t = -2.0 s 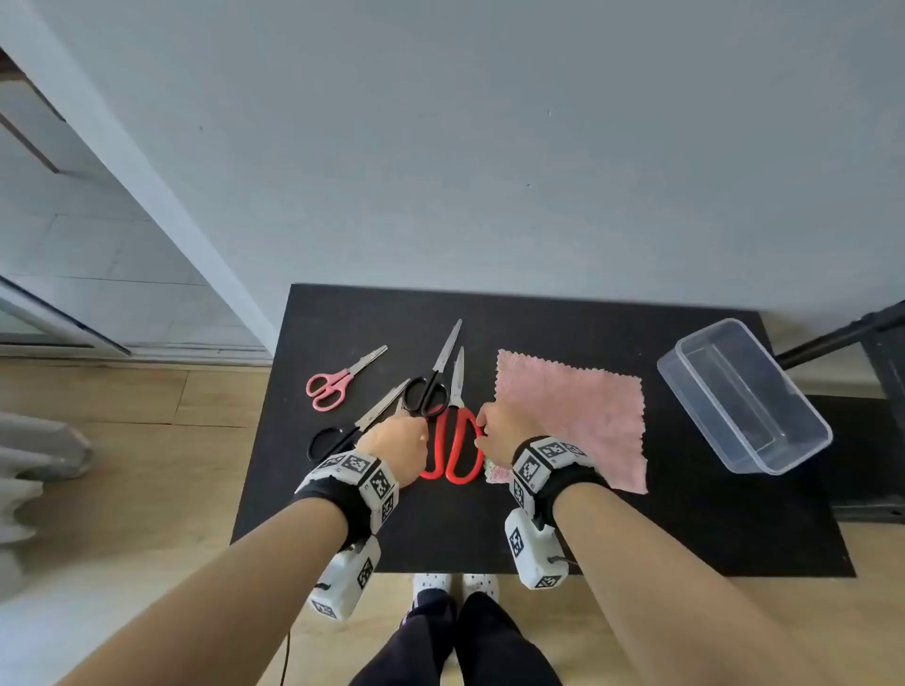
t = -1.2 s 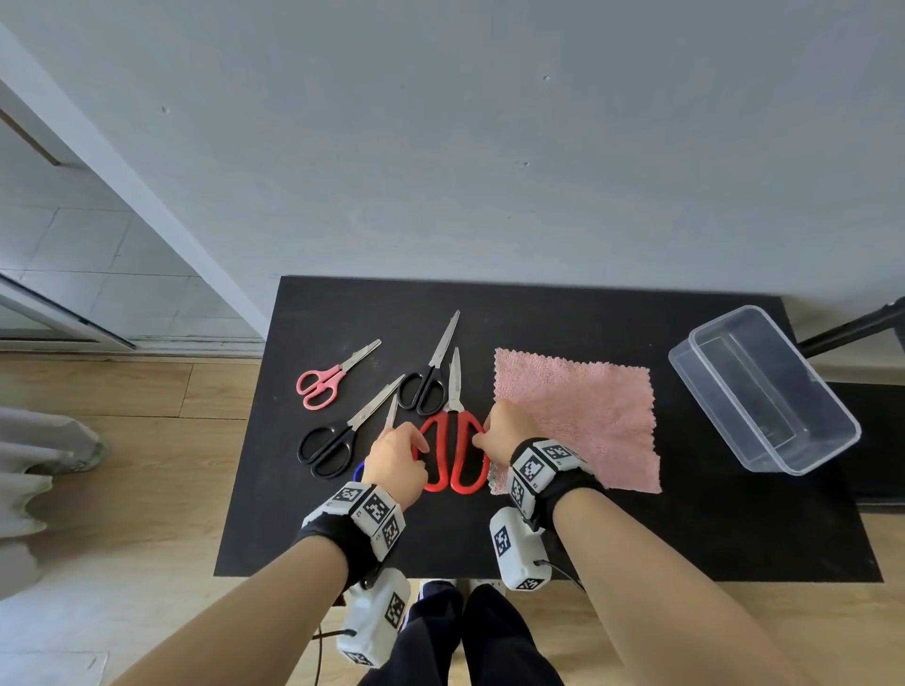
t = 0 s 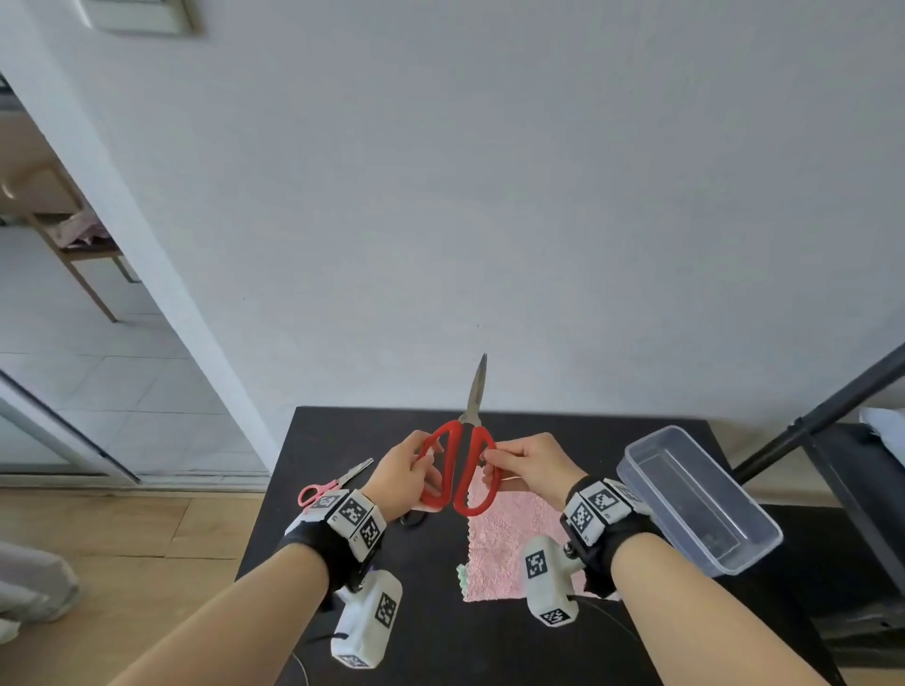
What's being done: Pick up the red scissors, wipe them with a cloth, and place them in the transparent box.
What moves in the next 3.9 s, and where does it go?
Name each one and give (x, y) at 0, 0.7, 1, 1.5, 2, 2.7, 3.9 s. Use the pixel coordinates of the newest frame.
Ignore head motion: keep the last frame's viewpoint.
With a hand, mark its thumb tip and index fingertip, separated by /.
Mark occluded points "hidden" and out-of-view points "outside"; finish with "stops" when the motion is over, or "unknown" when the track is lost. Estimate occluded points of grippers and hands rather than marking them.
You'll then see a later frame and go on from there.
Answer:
large red-handled scissors: (465, 440) (474, 432) (484, 418) (462, 417) (446, 427) (402, 444) (447, 447)
pink cloth: (526, 537) (526, 537) (526, 537) (526, 537) (526, 537) (528, 534) (518, 481)
left hand: (427, 455)/(442, 456) (418, 416)/(412, 429) (418, 400)/(407, 394) (466, 409)/(473, 412) (453, 416)/(456, 420) (415, 433)/(410, 434) (462, 439)/(457, 439)
right hand: (485, 456)/(477, 460) (504, 465)/(496, 466) (510, 452)/(499, 456) (487, 454)/(478, 457) (483, 455)/(475, 469) (493, 474)/(485, 459) (517, 422)/(521, 430)

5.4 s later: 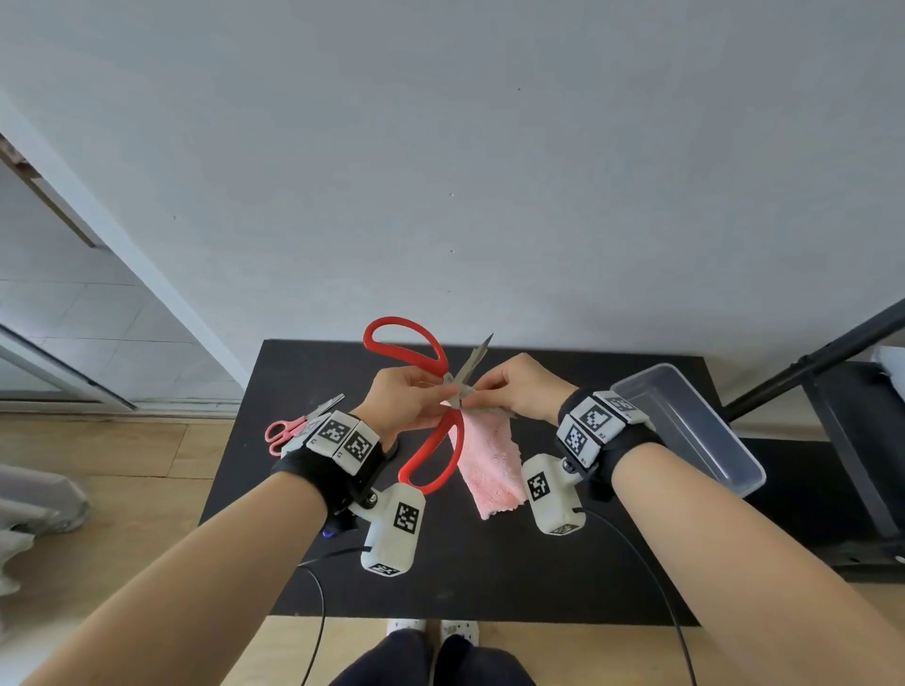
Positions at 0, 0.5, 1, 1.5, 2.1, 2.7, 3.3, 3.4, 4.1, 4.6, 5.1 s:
large red-handled scissors: (438, 388) (416, 384) (438, 399) (444, 397) (426, 383) (432, 391) (450, 396) (450, 392) (451, 385) stops
pink cloth: (488, 455) (490, 449) (491, 450) (493, 454) (494, 451) (499, 427) (491, 432) (491, 432) (481, 446) (484, 443) (485, 437)
left hand: (459, 387)/(449, 388) (434, 381)/(428, 380) (456, 398)/(449, 399) (460, 397)/(454, 397) (440, 380)/(435, 381) (447, 392)/(443, 393) (460, 406)/(456, 406) (462, 405)/(456, 407) (459, 397)/(454, 397) stops
right hand: (459, 400)/(465, 402) (479, 408)/(488, 411) (466, 389)/(467, 394) (463, 403)/(463, 403) (490, 407)/(494, 413) (514, 365)/(513, 360) (466, 392)/(468, 394) (461, 400)/(465, 402) (474, 397)/(475, 395) (490, 394)/(488, 391) (499, 393)/(495, 388)

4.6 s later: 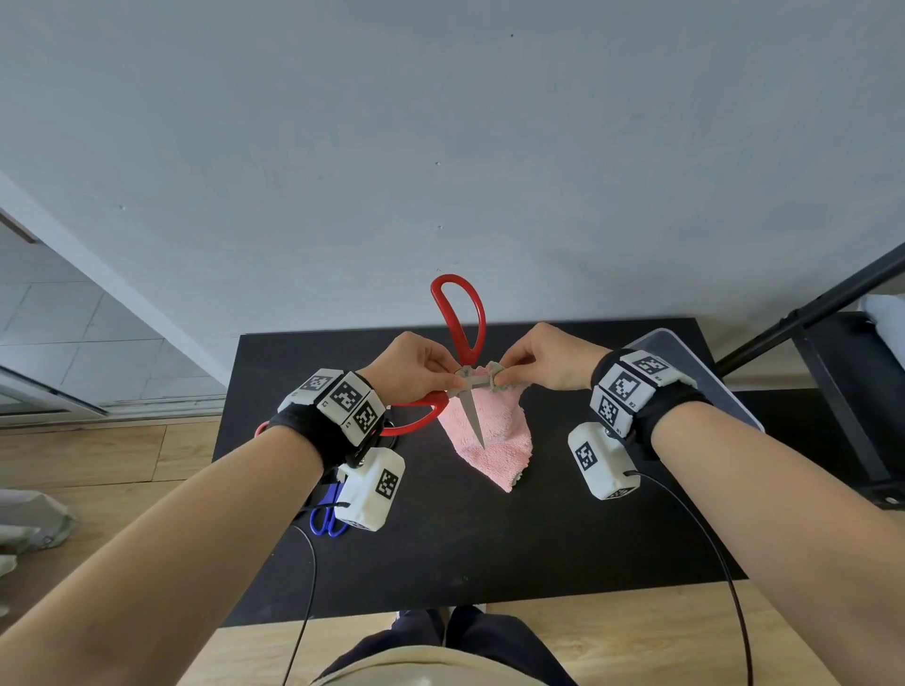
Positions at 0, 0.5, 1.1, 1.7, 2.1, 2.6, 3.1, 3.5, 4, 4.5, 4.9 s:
large red-handled scissors: (455, 369) (451, 370) (444, 371) (447, 359) (446, 353) (449, 347) (447, 350) (437, 356) (428, 357) (438, 351) (443, 352)
pink cloth: (491, 429) (490, 422) (490, 418) (481, 407) (479, 409) (479, 413) (477, 416) (476, 405) (481, 393) (466, 407) (465, 408)
left hand: (462, 381)/(460, 380) (460, 381)/(457, 382) (457, 375)/(453, 379) (456, 371)/(454, 368) (455, 364)/(449, 364) (458, 359)/(454, 357) (455, 359)/(450, 357) (442, 362)/(439, 361) (434, 366)/(433, 364) (447, 364)/(442, 363) (458, 360)/(449, 364)
right hand: (493, 378)/(489, 374) (502, 376)/(497, 370) (493, 349)/(491, 353) (474, 349)/(478, 358) (463, 353)/(471, 362) (456, 358)/(460, 354) (456, 358)/(460, 354) (493, 355)/(491, 354) (471, 331)/(472, 329) (452, 363)/(452, 362) (461, 366)/(457, 363)

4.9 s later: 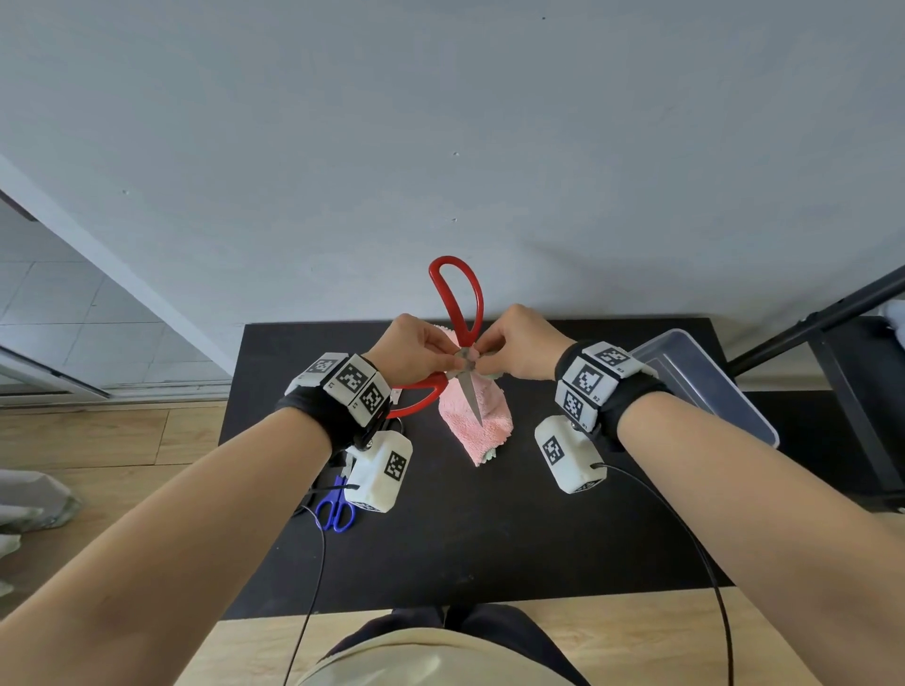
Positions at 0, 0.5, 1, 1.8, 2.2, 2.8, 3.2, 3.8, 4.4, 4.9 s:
large red-handled scissors: (455, 351) (455, 354) (454, 355) (452, 356) (452, 354) (454, 364) (449, 363) (406, 351) (448, 346) (455, 346)
pink cloth: (477, 409) (477, 409) (478, 408) (482, 408) (484, 436) (498, 432) (505, 429) (544, 406) (464, 417) (471, 420)
left hand: (471, 360)/(461, 363) (465, 362)/(458, 364) (464, 364)/(459, 365) (460, 366)/(457, 365) (457, 365)/(455, 362) (459, 376)/(460, 374) (455, 374)/(456, 373) (411, 358)/(414, 355) (451, 357)/(449, 355) (460, 358)/(455, 358)
right hand: (473, 365)/(470, 362) (472, 367)/(471, 366) (477, 362)/(478, 357) (480, 348)/(471, 342) (464, 369)/(465, 365) (489, 377)/(484, 375) (495, 378)/(490, 375) (540, 353)/(539, 350) (452, 362)/(461, 364) (469, 365)/(487, 374)

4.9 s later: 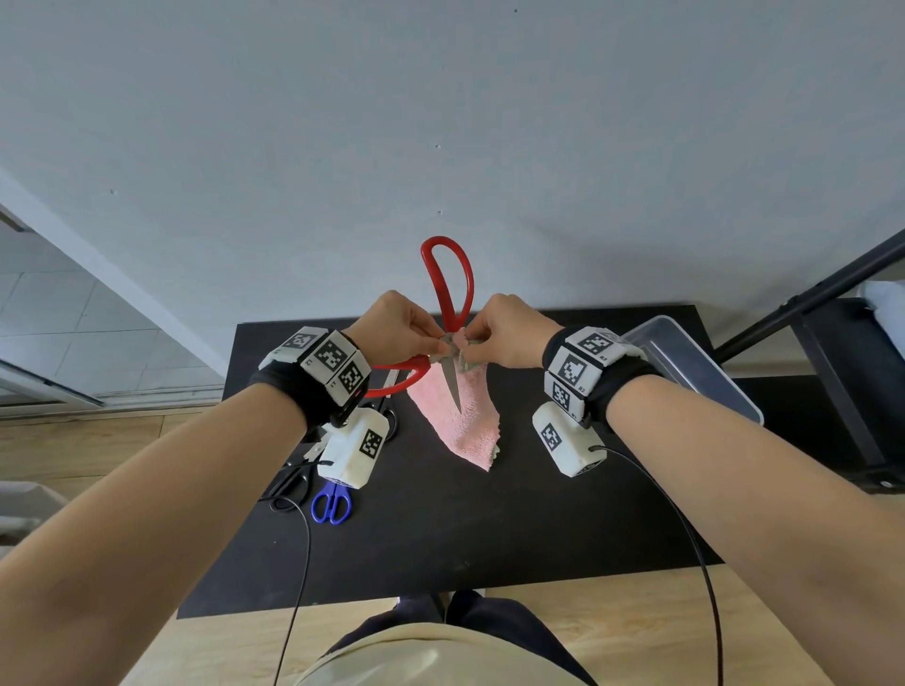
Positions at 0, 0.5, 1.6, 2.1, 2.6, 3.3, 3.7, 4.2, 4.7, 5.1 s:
large red-handled scissors: (443, 335) (444, 339) (439, 339) (437, 341) (411, 328) (415, 316) (404, 317) (425, 305) (420, 306) (414, 282)
pink cloth: (461, 407) (460, 407) (462, 403) (475, 401) (500, 382) (470, 369) (493, 339) (456, 369) (457, 389) (473, 386)
left hand: (449, 347)/(444, 347) (449, 350)/(446, 350) (449, 348)/(444, 348) (442, 352)/(444, 350) (419, 335)/(417, 333) (428, 317)/(422, 318) (418, 318)/(412, 322) (444, 299)/(437, 306) (441, 300)/(434, 306) (430, 285)/(429, 288)
right hand: (457, 354)/(476, 362) (463, 348)/(479, 359) (459, 351)/(467, 350) (490, 352)/(488, 355) (514, 335)/(510, 333) (493, 328)/(485, 320) (506, 274)/(509, 278) (469, 322)/(463, 318) (474, 332)/(465, 331) (507, 339)/(500, 339)

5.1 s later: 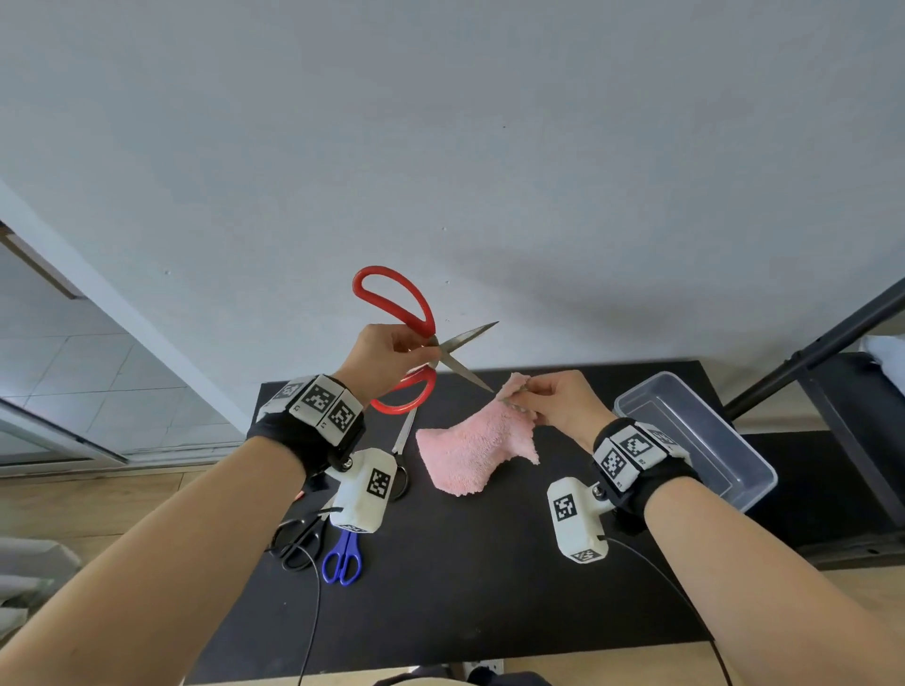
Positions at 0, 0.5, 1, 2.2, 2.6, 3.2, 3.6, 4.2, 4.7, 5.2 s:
large red-handled scissors: (423, 345) (434, 351) (441, 376) (440, 374) (453, 370) (467, 376) (477, 378) (465, 383) (444, 394) (416, 417)
left hand: (437, 347)/(436, 350) (440, 346)/(440, 346) (456, 364)/(452, 361) (448, 356)/(444, 355) (377, 314)/(395, 342) (408, 339)/(417, 363) (468, 406)/(464, 418) (455, 382)/(466, 385) (445, 377)/(456, 379) (426, 404)/(427, 404)
right hand: (510, 396)/(503, 396) (521, 386)/(515, 383) (505, 384)/(495, 380) (467, 429)/(460, 426) (480, 424)/(472, 423) (485, 399)/(492, 415) (492, 365)/(482, 379) (492, 369)/(475, 368) (470, 390)/(458, 389) (527, 429)/(532, 441)

